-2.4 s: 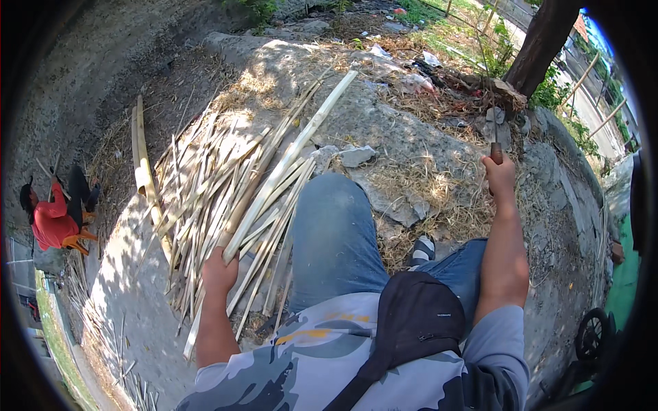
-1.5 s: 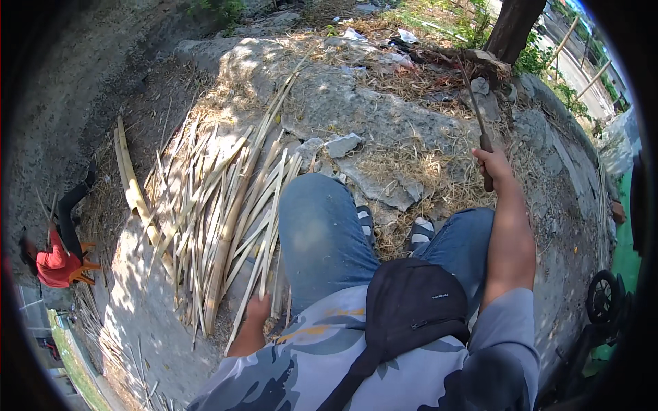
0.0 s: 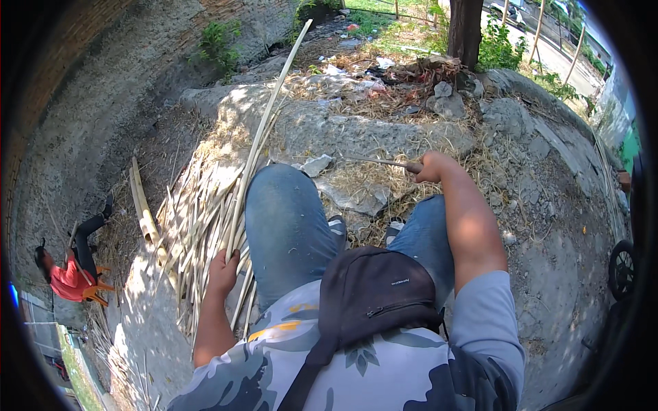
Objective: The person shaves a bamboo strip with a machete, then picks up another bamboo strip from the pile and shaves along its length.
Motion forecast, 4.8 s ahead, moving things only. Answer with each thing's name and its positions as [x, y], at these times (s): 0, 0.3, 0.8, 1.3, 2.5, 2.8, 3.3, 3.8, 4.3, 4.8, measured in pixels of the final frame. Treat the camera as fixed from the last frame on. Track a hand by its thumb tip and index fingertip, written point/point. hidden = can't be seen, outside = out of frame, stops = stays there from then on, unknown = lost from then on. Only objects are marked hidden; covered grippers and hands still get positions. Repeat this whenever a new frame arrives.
machete: [382, 162] [394, 157] [395, 103] [349, 116] [352, 88] [293, 173] [297, 161] [334, 115] [318, 135] [309, 167]
pale bamboo strip: [248, 170] [275, 163] [303, 158] [303, 157] [308, 160] [302, 165] [301, 171] [305, 171] [309, 175] [308, 182]
left hand: [237, 251]/[237, 250] [248, 241]/[245, 246] [276, 218]/[265, 227] [275, 216]/[266, 226] [275, 212]/[264, 220] [272, 216]/[259, 224] [273, 215]/[261, 223] [277, 215]/[263, 222] [264, 208]/[262, 222] [265, 206]/[263, 219]
right hand: [417, 183]/[426, 173] [418, 179]/[429, 169] [420, 148]/[431, 147] [395, 144]/[401, 136] [388, 144]/[395, 137] [357, 176]/[356, 165] [362, 171]/[362, 161] [382, 152]/[385, 145] [377, 156]/[379, 149] [370, 172]/[368, 166]

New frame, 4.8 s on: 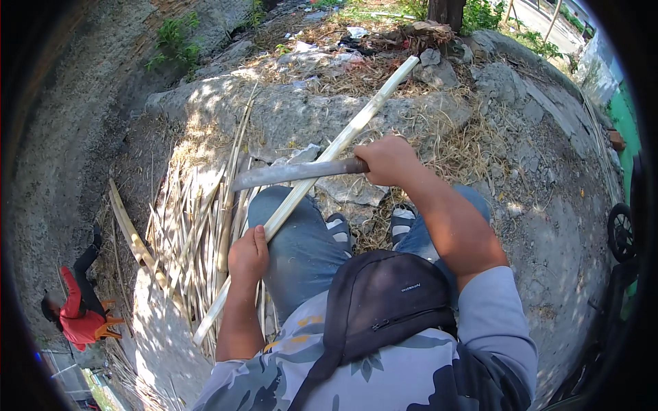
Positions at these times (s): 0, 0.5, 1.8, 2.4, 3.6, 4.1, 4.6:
machete: [300, 172] [304, 139] [292, 192] [338, 78] [295, 173] [304, 143] [299, 152]
pale bamboo strip: [301, 189] [296, 172] [294, 173] [280, 156] [288, 166] [292, 175] [291, 181]
right hand: [372, 168]/[369, 161] [381, 153]/[381, 144] [362, 172]/[359, 163] [387, 137]/[390, 126] [374, 163]/[371, 153] [376, 157]/[375, 147] [376, 163]/[373, 155]

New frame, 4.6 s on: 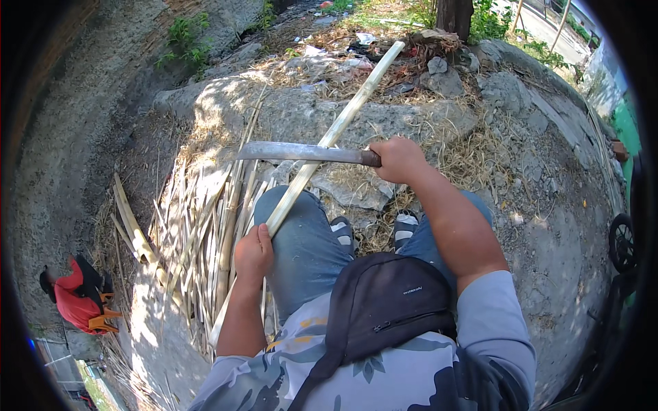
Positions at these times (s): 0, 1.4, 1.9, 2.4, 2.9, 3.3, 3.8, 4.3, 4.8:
machete: [308, 153] [320, 126] [314, 129] [297, 185] [328, 121] [307, 161] [317, 130] [339, 107] [306, 152]
right hand: [383, 167]/[380, 159] [386, 156]/[385, 148] [387, 158]/[383, 150] [370, 173]/[367, 167] [394, 154]/[393, 148] [385, 162]/[382, 155] [389, 158]/[388, 151] [398, 147]/[396, 139] [383, 163]/[380, 155]

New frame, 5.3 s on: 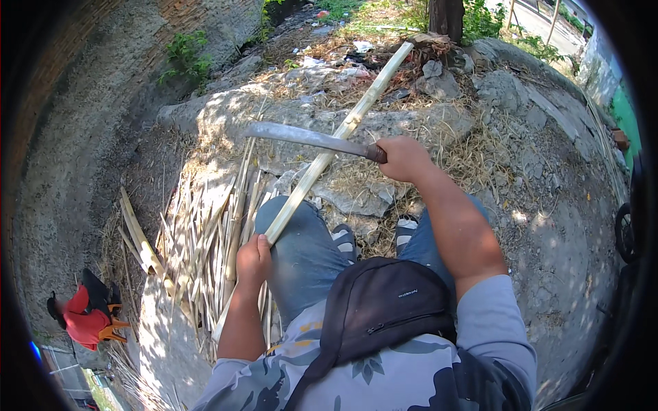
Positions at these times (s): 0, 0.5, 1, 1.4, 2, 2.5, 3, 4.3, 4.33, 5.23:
machete: [317, 140] [322, 139] [332, 120] [314, 145] [337, 122] [307, 193] [336, 119] [334, 116] [334, 116] [307, 151]
left hand: [263, 236]/[264, 245] [264, 260]/[266, 273] [278, 257]/[267, 274] [278, 256]/[268, 273] stops
right hand: [386, 163]/[384, 153] [389, 160]/[386, 153] [394, 158]/[392, 150] [388, 168]/[384, 160] [397, 156]/[397, 148] [378, 180]/[374, 172] [396, 157]/[396, 148] [394, 153]/[394, 146] [395, 152]/[395, 145] [378, 170]/[377, 162]

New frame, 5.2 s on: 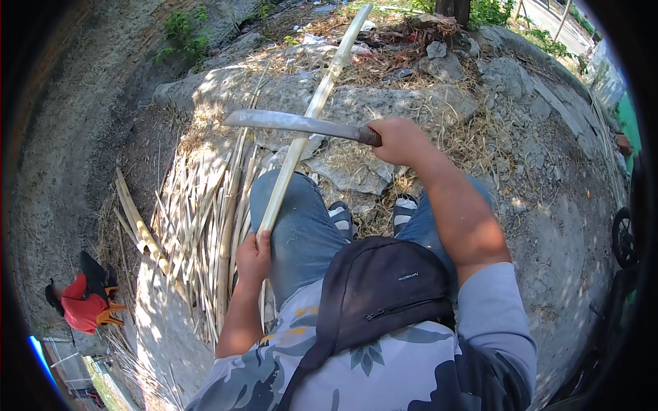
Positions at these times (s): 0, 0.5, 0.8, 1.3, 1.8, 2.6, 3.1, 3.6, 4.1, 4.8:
machete: [303, 124] [335, 89] [320, 98] [326, 95] [296, 176] [311, 121] [307, 133] [305, 134] [310, 122] [314, 112]
right hand: [378, 146]/[376, 138] [396, 133]/[395, 125] [386, 138]/[384, 128] [393, 135]/[392, 126] [371, 161]/[366, 153] [385, 145]/[381, 137] [384, 147]/[380, 140] [383, 150]/[380, 143] [383, 145]/[381, 136] [384, 143]/[383, 133]

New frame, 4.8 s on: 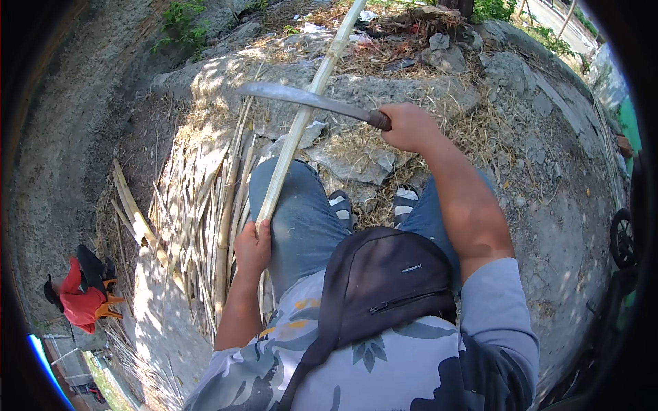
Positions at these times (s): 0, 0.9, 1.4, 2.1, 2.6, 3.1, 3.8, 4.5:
machete: [316, 101] [320, 87] [338, 82] [321, 100] [327, 89] [299, 145] stops
right hand: [387, 133]/[386, 123] [388, 128]/[387, 118] [399, 125]/[398, 116] [390, 134]/[390, 126] [397, 126]/[396, 118] [378, 144]/[374, 135] [376, 149]/[370, 140] [376, 150]/[371, 142]

